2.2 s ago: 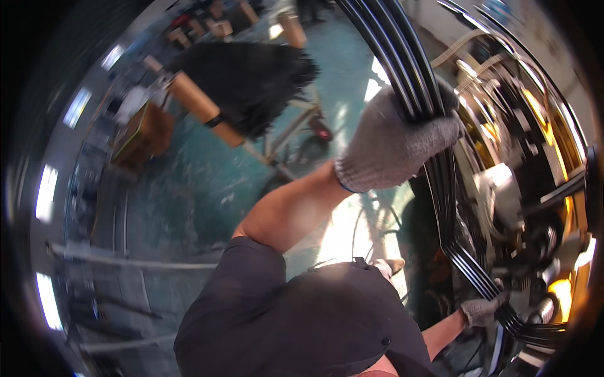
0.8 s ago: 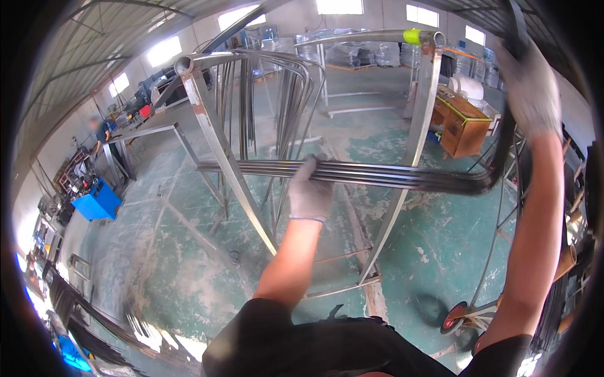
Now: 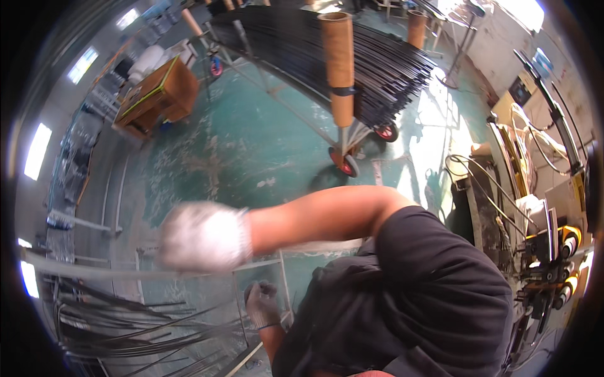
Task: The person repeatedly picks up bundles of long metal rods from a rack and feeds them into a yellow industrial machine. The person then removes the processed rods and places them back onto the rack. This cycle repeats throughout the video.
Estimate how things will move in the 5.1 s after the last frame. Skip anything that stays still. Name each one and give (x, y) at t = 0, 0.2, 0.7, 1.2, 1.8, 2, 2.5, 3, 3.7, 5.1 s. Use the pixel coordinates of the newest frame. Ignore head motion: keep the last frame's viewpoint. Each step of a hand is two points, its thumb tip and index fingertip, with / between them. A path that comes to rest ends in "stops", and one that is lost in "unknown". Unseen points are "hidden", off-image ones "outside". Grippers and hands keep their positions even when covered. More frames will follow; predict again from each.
bundle of long black metal rods: hidden hidden hidden hidden hidden hidden hidden (388, 51) (434, 106) (546, 251)
left hand: (255, 285)/(257, 283) (275, 226)/(274, 223) (383, 102)/(380, 96) (386, 77)/(384, 75) (383, 75)/(382, 73) (385, 74)/(382, 73) (384, 75)/(381, 74) (388, 55)/(392, 61) (426, 52)/(428, 54) (545, 184)/(544, 188)
right hand: (189, 267)/(179, 257) (339, 88)/(336, 72) (418, 64)/(428, 60) (410, 62)/(420, 62) (408, 63)/(410, 62) (403, 63)/(405, 64) (399, 57)/(403, 63) (422, 86)/(428, 95) (504, 298)/(507, 291) (541, 304)/(543, 298)

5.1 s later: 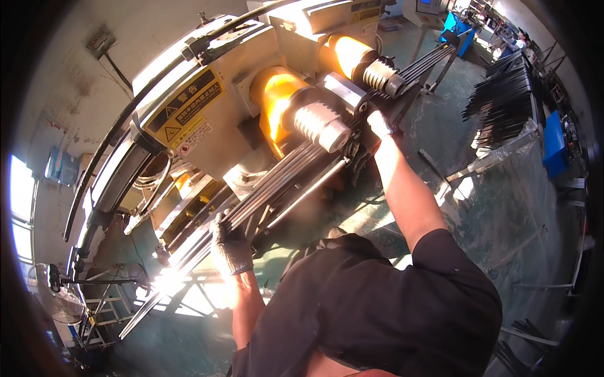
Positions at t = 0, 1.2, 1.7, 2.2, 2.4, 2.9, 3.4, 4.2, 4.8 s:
bundle of long black metal rods: (307, 158) (302, 165) (300, 163) (262, 193) (259, 196) (269, 193) (343, 123) stops
left hand: (216, 224)/(218, 214) (192, 252)/(192, 243) (221, 220)/(231, 206) (155, 303)/(156, 289) (140, 319)/(139, 307) (131, 319)/(135, 311) (150, 331)/(153, 320) (254, 253)/(254, 250) (236, 260)/(240, 250)
right hand: (365, 104)/(354, 102) (384, 126)/(374, 122) (371, 148)/(366, 149) (363, 191)/(367, 199) (351, 218)/(356, 226) (353, 229)/(356, 237) (352, 224)/(352, 226) (357, 176)/(359, 176) (385, 202)/(385, 203)

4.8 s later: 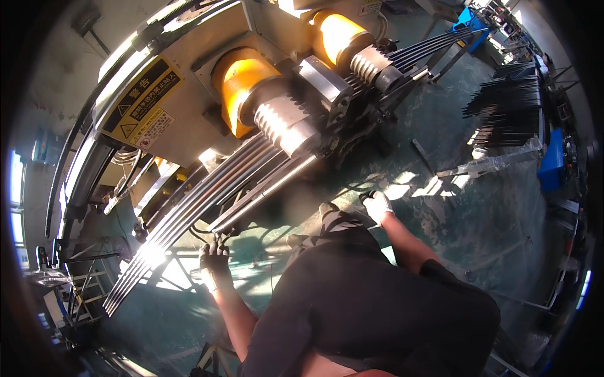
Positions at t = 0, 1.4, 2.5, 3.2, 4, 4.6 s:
bundle of long black metal rods: (326, 113) (357, 89) (355, 87) (361, 84) (369, 85) (368, 84)
left hand: (205, 249)/(210, 239) (66, 111)/(60, 104) outside outside (151, 10)/(148, 5) (156, 13)/(141, 16)
right hand: (365, 198)/(366, 199) (326, 91)/(332, 88) (315, 99)/(317, 89) (312, 105)/(309, 94) (326, 106)/(322, 110) (325, 106)/(315, 110)

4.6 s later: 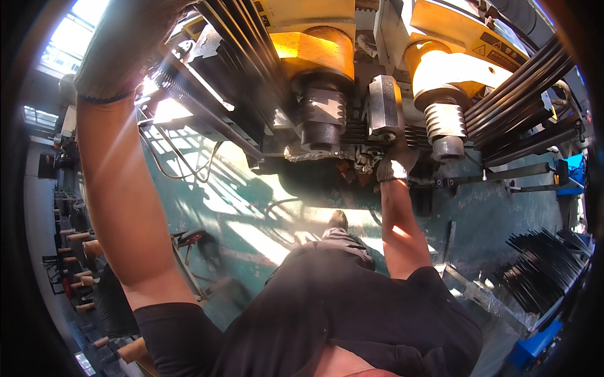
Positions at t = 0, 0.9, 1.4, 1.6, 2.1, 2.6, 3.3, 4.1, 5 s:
bundle of long black metal rods: (401, 135) (232, 358) outside outside outside outside outside hidden hidden
left hand: outside (133, 328)/(127, 318) outside outside outside outside (206, 372)/(206, 370) (148, 327)/(146, 324) (149, 326)/(147, 323)
right hand: (388, 130)/(377, 128) (375, 183)/(370, 174) (191, 291)/(191, 280) (167, 340)/(164, 334) unknown

